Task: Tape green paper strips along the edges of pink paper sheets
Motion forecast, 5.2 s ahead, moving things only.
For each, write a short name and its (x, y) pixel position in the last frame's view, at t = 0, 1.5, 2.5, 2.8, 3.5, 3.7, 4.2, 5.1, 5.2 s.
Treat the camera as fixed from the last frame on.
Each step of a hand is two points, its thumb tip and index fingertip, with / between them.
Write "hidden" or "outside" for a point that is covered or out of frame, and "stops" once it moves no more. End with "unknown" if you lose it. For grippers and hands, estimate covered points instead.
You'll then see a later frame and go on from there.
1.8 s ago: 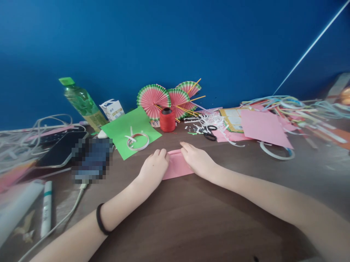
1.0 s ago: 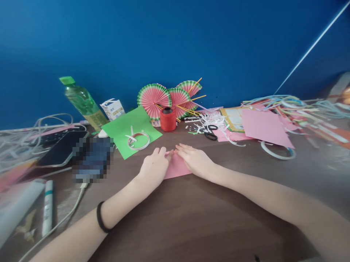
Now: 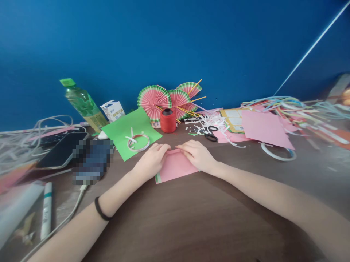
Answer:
pink paper sheet with green edges: (176, 165) (173, 150) (173, 150) (173, 150) (173, 150) (173, 150) (172, 150) (171, 148) (171, 147)
left hand: (165, 153)/(170, 152) (162, 156)/(162, 159) (163, 159)/(163, 159) (163, 158)/(163, 158) (161, 158)/(172, 161) (162, 159)/(173, 161) (162, 158)/(173, 161) (155, 158)/(159, 158) (156, 153)/(160, 154)
right hand: (182, 150)/(176, 149) (185, 152)/(188, 153) (185, 154)/(189, 153) (185, 154)/(188, 153) (186, 153)/(174, 159) (185, 154)/(174, 160) (186, 153)/(174, 160) (183, 152)/(180, 154) (185, 147)/(183, 150)

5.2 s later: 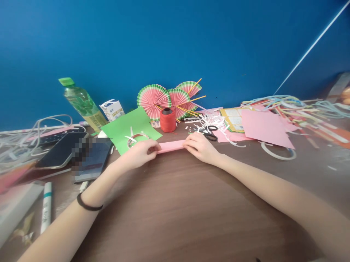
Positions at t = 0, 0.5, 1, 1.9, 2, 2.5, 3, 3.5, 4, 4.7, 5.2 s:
pink paper sheet with green edges: (171, 146) (173, 150) (175, 158) (175, 159) (175, 159) (175, 159) (176, 159) (175, 159) stops
left hand: (156, 153)/(160, 153) (156, 139)/(158, 141) (156, 150)/(159, 153) (153, 153)/(156, 155) (153, 153)/(156, 156) (153, 152)/(156, 155) (154, 159)/(158, 163) (153, 155)/(157, 157) (152, 152)/(155, 156) (150, 151)/(153, 153) (152, 153)/(153, 155)
right hand: (185, 146)/(183, 149) (187, 137)/(183, 139) (186, 146)/(182, 148) (188, 146)/(186, 149) (189, 146)/(186, 149) (192, 148)/(188, 150) (190, 149)/(187, 153) (193, 152)/(188, 154) (194, 153)/(189, 155) (193, 153)/(188, 154) (190, 152)/(189, 155)

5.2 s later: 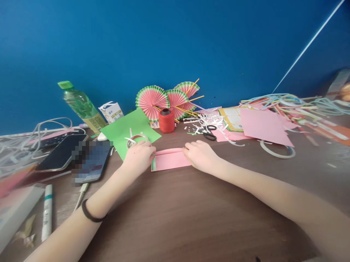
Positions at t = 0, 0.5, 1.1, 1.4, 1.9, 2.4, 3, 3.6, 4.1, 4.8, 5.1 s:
left hand: (151, 154)/(152, 156) (147, 157)/(152, 158) (150, 158)/(158, 155) (152, 153)/(154, 155) (154, 152)/(154, 153) (154, 152)/(155, 155) (151, 156)/(155, 159) (154, 163)/(161, 153) (158, 160)/(165, 152) (160, 159)/(168, 151) (160, 156)/(163, 153)
right hand: (189, 153)/(188, 155) (189, 153)/(182, 151) (188, 150)/(181, 148) (187, 148)/(180, 146) (189, 146)/(181, 145) (188, 147)/(188, 151) (191, 151)/(185, 151) (191, 155)/(182, 148) (187, 155)/(177, 149) (187, 158)/(175, 150) (180, 153)/(177, 151)

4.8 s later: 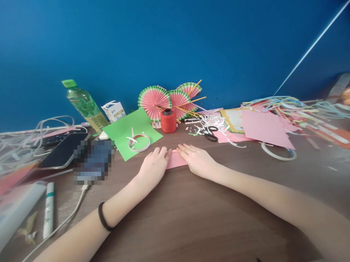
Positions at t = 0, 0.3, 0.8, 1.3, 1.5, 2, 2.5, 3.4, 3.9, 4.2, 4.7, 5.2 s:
pink paper sheet with green edges: (176, 159) (175, 159) (175, 155) (173, 148) (172, 149) (173, 148) stops
left hand: (161, 159)/(169, 150) (161, 155)/(164, 152) (162, 148)/(164, 146) (161, 149)/(159, 152) (162, 155)/(160, 158) (160, 153)/(159, 155) (160, 154)/(159, 157) (160, 155)/(160, 156) (159, 155)/(160, 156) (158, 154)/(163, 153) (160, 155)/(173, 155) (164, 155)/(169, 153)
right hand: (189, 158)/(177, 150) (182, 153)/(179, 151) (184, 145)/(177, 144) (186, 146)/(182, 146) (184, 149)/(181, 151) (185, 146)/(186, 147) (186, 146)/(186, 146) (186, 146)/(185, 146) (186, 147)/(185, 147) (187, 147)/(184, 148) (185, 148)/(180, 152) (185, 152)/(179, 152)

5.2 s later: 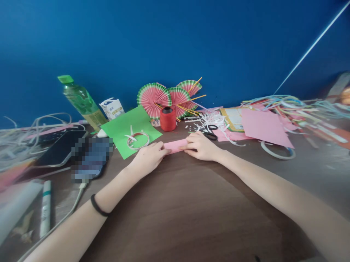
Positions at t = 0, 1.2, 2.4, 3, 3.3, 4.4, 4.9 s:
pink paper sheet with green edges: (174, 146) (173, 151) (175, 153) stops
left hand: (163, 153)/(168, 152) (156, 146)/(161, 146) (154, 151)/(158, 153) (153, 151)/(157, 153) (155, 151)/(157, 152) (157, 157)/(159, 160) (161, 158)/(167, 150)
right hand: (185, 150)/(178, 150) (186, 144)/(183, 145) (189, 146)/(184, 147) (190, 147)/(185, 149) (191, 146)/(186, 149) (192, 153)/(189, 156) (189, 155)/(180, 149)

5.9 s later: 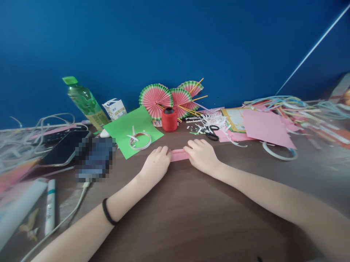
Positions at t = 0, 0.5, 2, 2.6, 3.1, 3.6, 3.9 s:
pink paper sheet with green edges: (178, 155) (175, 153) (172, 150) stops
left hand: (165, 157)/(168, 155) (166, 150)/(171, 149) (159, 151)/(161, 153) (160, 153)/(161, 154) (160, 153)/(162, 154) (159, 153)/(162, 154) (159, 152)/(169, 149)
right hand: (188, 152)/(186, 152) (184, 147)/(178, 145) (185, 144)/(185, 146) stops

